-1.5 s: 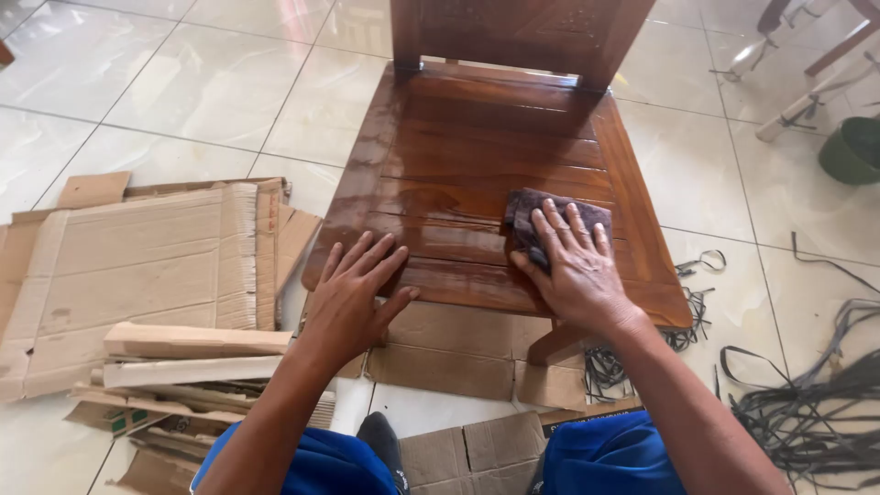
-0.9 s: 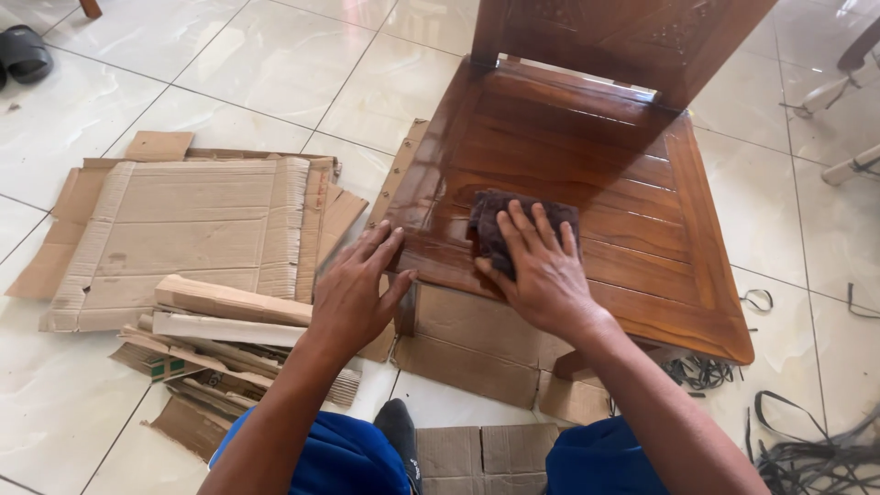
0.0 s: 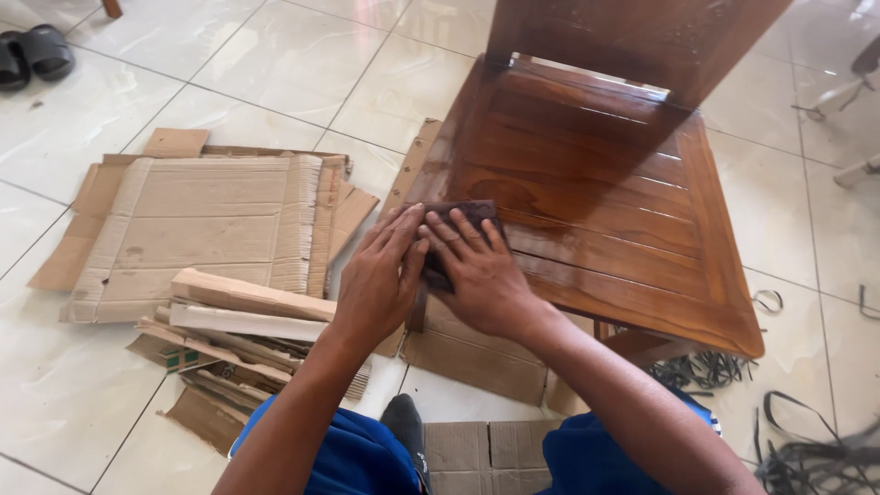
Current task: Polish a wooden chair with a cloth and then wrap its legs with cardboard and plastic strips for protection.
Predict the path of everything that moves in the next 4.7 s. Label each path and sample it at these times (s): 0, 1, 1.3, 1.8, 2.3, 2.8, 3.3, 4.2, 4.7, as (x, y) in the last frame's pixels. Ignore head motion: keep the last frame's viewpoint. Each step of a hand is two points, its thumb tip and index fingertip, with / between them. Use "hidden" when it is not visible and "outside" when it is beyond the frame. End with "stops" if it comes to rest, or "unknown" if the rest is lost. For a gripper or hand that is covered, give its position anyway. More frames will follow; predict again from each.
dark purple polishing cloth: (461, 234) (635, 267) (681, 264) (675, 253) (686, 242) (690, 221) (668, 207) (627, 205) (628, 195)
left hand: (425, 245)/(423, 209) (581, 278)/(583, 231) (593, 289)/(592, 245) (587, 293)/(593, 255) (535, 250)/(546, 217) (530, 243)/(540, 203) (538, 250)/(535, 207) (540, 197)/(547, 168) (541, 196)/(548, 172)
right hand: (434, 295)/(425, 231) (602, 304)/(614, 251) (637, 290)/(662, 247) (628, 275)/(656, 236) (634, 264)/(670, 221) (649, 251)/(678, 206) (627, 236)/(657, 199) (593, 248)/(613, 193) (593, 232)/(618, 180)

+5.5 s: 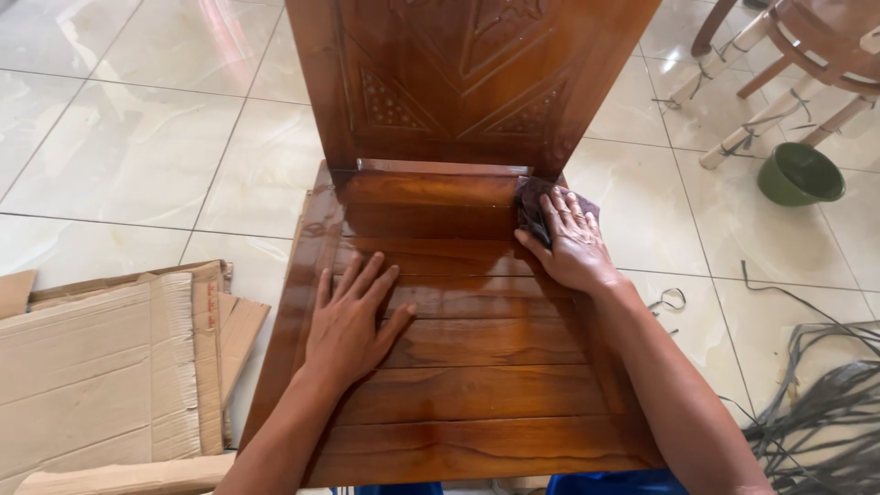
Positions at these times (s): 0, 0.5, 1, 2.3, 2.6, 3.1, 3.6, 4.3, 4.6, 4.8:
dark purple polishing cloth: (553, 213) (439, 207) (441, 218) (391, 203) (504, 195) (548, 292) (489, 318) (559, 194) (555, 100) (511, 153)
left hand: (409, 310)/(398, 267) (393, 294)/(377, 262) (356, 281)/(319, 248) (389, 294)/(363, 251) (389, 299)/(363, 252) (388, 294)/(361, 250) (385, 289)/(358, 248) (461, 233)/(455, 201) stops
right hand: (518, 240)/(545, 198) (410, 248)/(427, 197) (415, 262)/(429, 205) (367, 238)/(369, 197) (478, 219)/(488, 184) (531, 335)/(531, 279) (479, 370)/(469, 309) (580, 179)/(572, 184) (515, 154)/(534, 85) (482, 189)/(480, 148)

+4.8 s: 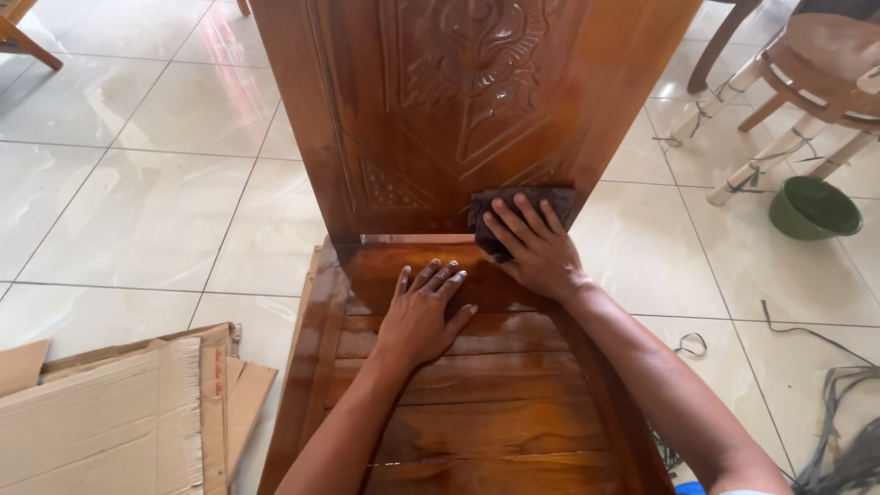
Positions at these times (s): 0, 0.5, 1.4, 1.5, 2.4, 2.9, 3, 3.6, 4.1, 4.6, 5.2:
dark purple polishing cloth: (520, 219) (551, 155) (464, 148) (435, 176) (341, 208) (392, 174) (431, 139) (526, 115) (574, 74) (609, 56) outside
left hand: (471, 311)/(463, 274) (472, 313)/(464, 277) (464, 312)/(457, 279) (442, 285)/(430, 260) (425, 281)/(410, 265) (423, 272)/(396, 242) (424, 270)/(397, 235) (424, 274)/(401, 238) (425, 276)/(402, 239) (406, 255)/(388, 219) (418, 207)/(378, 166)
right hand: (490, 255)/(486, 216) (489, 189)/(524, 138) (416, 199)/(419, 145) (411, 224)/(395, 175) (348, 223)/(311, 214) (386, 214)/(357, 182) (410, 185)/(388, 139) (489, 155)/(491, 99) (523, 111)/(556, 57) (554, 88)/(599, 34) outside

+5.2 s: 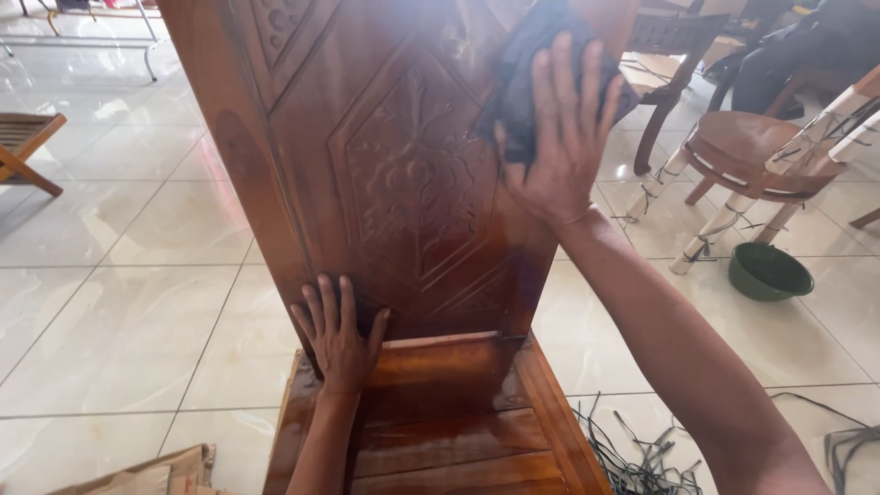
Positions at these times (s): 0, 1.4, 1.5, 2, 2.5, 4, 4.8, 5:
dark purple polishing cloth: (550, 80) outside (428, 13) outside (286, 258) (409, 231) (389, 365) (456, 358)
left hand: (387, 314)/(344, 281) (385, 314)/(342, 282) (382, 314)/(340, 283) (383, 313)/(342, 282) (372, 311)/(304, 301) (340, 314)/(291, 299) (294, 317)/(279, 293) (304, 310)/(283, 290)
right hand: (501, 118)/(542, 59) (411, 40)/outside (380, 64)/outside (253, 34)/outside (295, 286)/(243, 263) (398, 261)/(370, 217) (414, 394)/(377, 370) (445, 389)/(446, 345)

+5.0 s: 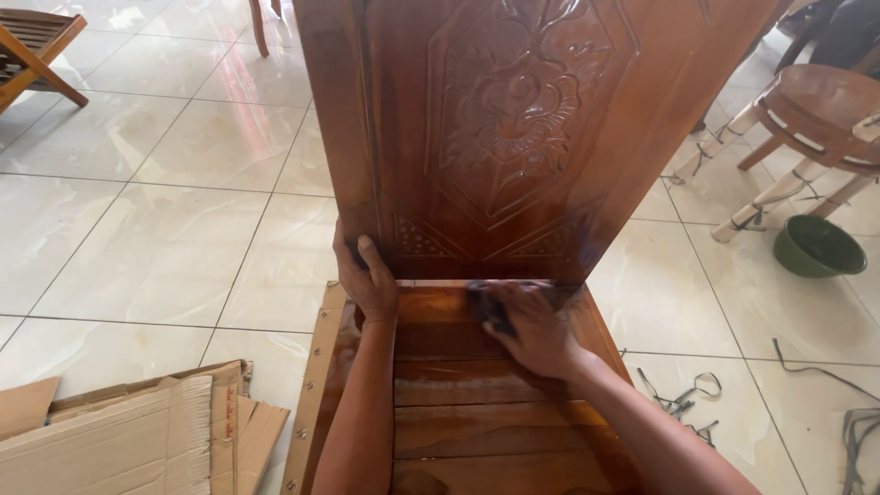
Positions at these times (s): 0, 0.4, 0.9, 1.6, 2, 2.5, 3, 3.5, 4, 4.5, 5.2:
dark purple polishing cloth: (502, 305) (493, 299) (436, 305) (561, 305) (561, 313) (624, 336) (584, 378) (527, 477) (670, 473) (407, 415) outside
left hand: (362, 237)/(341, 215) (359, 236)/(344, 215) (362, 234)/(352, 217) (368, 232)/(348, 219) (368, 231)/(347, 219) (368, 229)/(345, 214) (363, 223)/(339, 210) (366, 224)/(344, 211) (393, 472)/(380, 406) outside/(337, 478) outside/(413, 489)
right hand: (488, 334)/(494, 291) (457, 322)/(472, 283) (408, 353)/(403, 298) (501, 317)/(528, 282) (494, 335)/(516, 288) (552, 356)/(573, 308) (520, 402)/(532, 342) (463, 494)/(473, 408) (568, 404)/(599, 356) (366, 406)/(385, 346) outside/(514, 443)

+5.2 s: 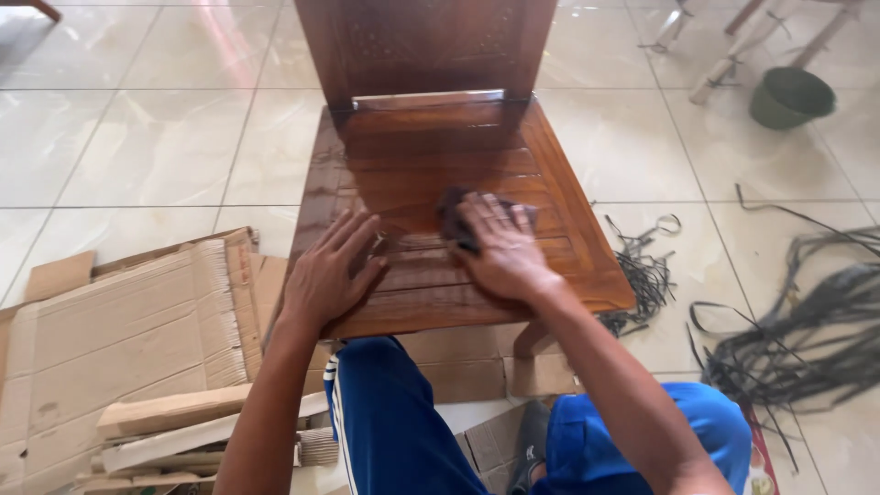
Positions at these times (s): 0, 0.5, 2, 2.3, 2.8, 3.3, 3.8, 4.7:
dark purple polishing cloth: (481, 220) (524, 280) (496, 394) (489, 343) (479, 330) stops
glossy wooden chair with carved backrest: (437, 186) (437, 186) (437, 186) (437, 186) (437, 186) (427, 178) (408, 161) (380, 140)
left hand: (385, 262)/(379, 218) (394, 258)/(391, 227) (511, 358)/(516, 349) (507, 366)/(513, 357) (457, 353)/(459, 339) (448, 315)/(430, 283) (399, 288)/(384, 250) (341, 212)/(260, 208)
right hand: (455, 256)/(463, 206) (482, 313)/(502, 253) (489, 414)/(479, 384) (468, 362)/(479, 328) (551, 325)/(546, 330) (651, 279)/(628, 249) (575, 263)/(587, 237) (476, 218)/(493, 195)

